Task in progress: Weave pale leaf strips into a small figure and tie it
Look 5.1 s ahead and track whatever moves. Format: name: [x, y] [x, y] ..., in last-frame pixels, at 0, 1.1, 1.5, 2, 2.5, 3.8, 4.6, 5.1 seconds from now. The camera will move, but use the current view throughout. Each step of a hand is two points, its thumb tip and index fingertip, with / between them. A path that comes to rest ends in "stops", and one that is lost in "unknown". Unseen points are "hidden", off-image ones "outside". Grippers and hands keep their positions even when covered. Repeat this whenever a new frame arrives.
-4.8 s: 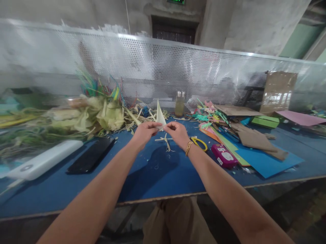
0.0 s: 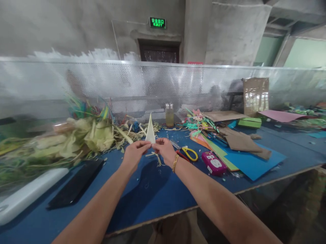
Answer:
pale folded leaf piece: [150, 133] [158, 148] [156, 149] [158, 143] [154, 139] [146, 145] [148, 137] [155, 140]
red and yellow scissors: [187, 152] [187, 152] [187, 152] [187, 152] [187, 152] [173, 173] [161, 174] [160, 170]
left hand: [152, 145]/[150, 144] [153, 145]/[150, 145] [151, 146]/[148, 146] [152, 146]/[146, 149] [148, 146]/[143, 147] [144, 145]/[138, 144] [145, 138]/[138, 138] [150, 139]/[144, 140]
right hand: [152, 146]/[156, 142] [153, 143]/[156, 143] [151, 147]/[153, 146] [152, 141]/[153, 142] [167, 133]/[167, 134] [171, 186]/[170, 174] [154, 172]/[158, 171] [153, 166]/[155, 166]

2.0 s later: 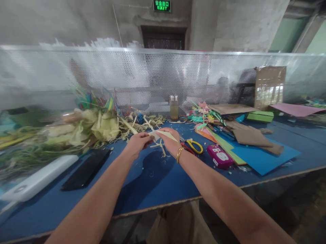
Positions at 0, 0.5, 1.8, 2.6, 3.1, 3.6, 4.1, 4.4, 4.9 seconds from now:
pale folded leaf piece: [163, 134] [158, 130] [151, 135] [153, 128] [160, 131] [160, 128] [160, 130] [158, 133] [160, 133]
red and yellow scissors: [192, 146] [192, 146] [179, 164] [166, 164] [166, 160] [165, 158] [166, 159] [167, 158] [169, 159]
left hand: [156, 137]/[151, 140] [153, 137]/[148, 138] [148, 136]/[142, 134] [149, 128]/[142, 128] [155, 130]/[148, 130] [155, 129]/[149, 131] [155, 130]/[149, 131] [157, 131]/[151, 132] [159, 132]/[154, 133]
right hand: [157, 132]/[157, 133] [171, 124]/[172, 125] [176, 176]/[175, 165] [159, 161]/[163, 161] [158, 156]/[160, 156] [157, 156]/[160, 153] [158, 160]/[162, 154] [158, 159]/[163, 152] [162, 160]/[165, 152]

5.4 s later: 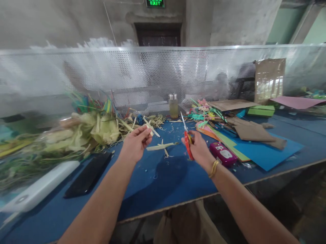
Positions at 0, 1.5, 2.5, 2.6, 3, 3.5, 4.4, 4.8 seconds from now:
pale folded leaf piece: [149, 130] [154, 135] [160, 141] [160, 141] [167, 132] [168, 133] [162, 133] [160, 133]
woven pale leaf figure: [165, 150] [165, 150] [165, 150] [165, 150] [165, 150] [163, 145] [157, 139] [157, 136]
red and yellow scissors: [187, 139] [197, 139] stops
left hand: [153, 130]/[149, 129] [155, 132]/[151, 135] [162, 143]/[160, 143] [161, 142]/[160, 143] [157, 141]/[154, 142] [164, 146]/[161, 146] [163, 138]/[159, 138] [163, 139]/[161, 139]
right hand: [183, 140]/[187, 134] [156, 137]/[157, 137] [161, 144]/[162, 145] [161, 143]/[163, 144] [170, 133]/[171, 135] [167, 137]/[168, 138] [165, 134]/[167, 136] [164, 134]/[165, 136]

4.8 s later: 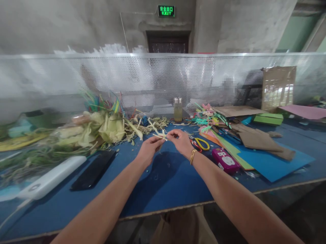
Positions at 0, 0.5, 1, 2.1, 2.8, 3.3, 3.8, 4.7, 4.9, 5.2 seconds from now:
pale folded leaf piece: [163, 135] [163, 136] [163, 135] [167, 141] [168, 143] [168, 143] [169, 144] [166, 142] [163, 137] [162, 135]
woven pale leaf figure: [160, 138] [161, 137] [161, 136] [166, 142] [166, 143] [166, 142] [167, 143] [160, 139] [156, 135] [154, 131]
left hand: [166, 141]/[164, 141] [165, 140]/[164, 141] [165, 138]/[162, 142] [168, 142]/[166, 145] [168, 140]/[164, 143] [167, 140]/[162, 144] [169, 142]/[165, 144] [166, 141]/[164, 145] [162, 138]/[162, 142] [161, 135]/[161, 140]
right hand: [167, 136]/[168, 138] [167, 137]/[167, 140] [167, 138]/[168, 141] [167, 140]/[166, 139] [167, 141]/[168, 141] [167, 141]/[168, 141] [169, 142]/[169, 142] [165, 140]/[167, 137] [166, 124]/[167, 125] [161, 121]/[161, 121]

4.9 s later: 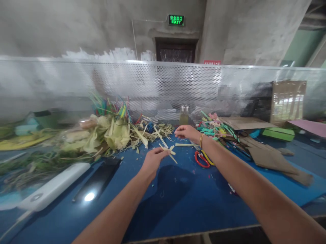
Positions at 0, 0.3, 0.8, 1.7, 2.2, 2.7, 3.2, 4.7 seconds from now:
pale folded leaf piece: [171, 150] [171, 148] [170, 146] [176, 152] [182, 164] [180, 158] [177, 155] [169, 154]
woven pale leaf figure: [168, 152] [168, 150] [167, 148] [172, 153] [179, 162] [176, 157] [174, 156] [168, 156]
thin pale string: hidden hidden [150, 120] [164, 120] [174, 149] [182, 148] [177, 150] [191, 141]
left hand: [171, 151]/[170, 155] [170, 148]/[169, 153] [169, 147]/[169, 149] [175, 152]/[174, 154] [183, 164]/[184, 164] [179, 159]/[180, 158] [177, 157]/[176, 155] [169, 155]/[169, 153]
right hand: [174, 135]/[175, 135] [167, 129]/[167, 129] [156, 122]/[158, 126] [172, 114]/[175, 117] [183, 153]/[187, 155] [184, 148]/[187, 151] [178, 149]/[181, 151] [209, 129]/[211, 131]

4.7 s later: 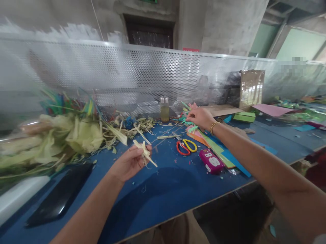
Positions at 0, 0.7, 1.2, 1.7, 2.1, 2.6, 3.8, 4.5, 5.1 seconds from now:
pale folded leaf piece: [145, 149] [147, 152] [132, 147] [144, 148] [145, 149] [145, 148] [155, 151] [147, 142] [145, 143]
woven pale leaf figure: [144, 152] [145, 154] [131, 149] [143, 151] [144, 151] [143, 152] [150, 151] [144, 145] [142, 146]
thin pale string: [169, 133] [169, 131] [163, 128] [164, 155] [161, 155] [162, 131] [164, 161] [162, 160] [149, 147]
left hand: [144, 151]/[145, 149] [146, 153]/[147, 151] [131, 148]/[133, 146] [144, 150]/[144, 148] [145, 150]/[144, 149] [145, 150]/[145, 148] [153, 153]/[153, 154] [146, 144]/[144, 148] [146, 145]/[142, 150]
right hand: [186, 119]/[188, 121] [191, 104]/[194, 110] [196, 107]/[198, 113] [158, 143]/[150, 140] [155, 139]/[156, 140] [167, 121]/[171, 124] [153, 145]/[154, 147] [156, 142]/[155, 146] [154, 149]/[155, 151]

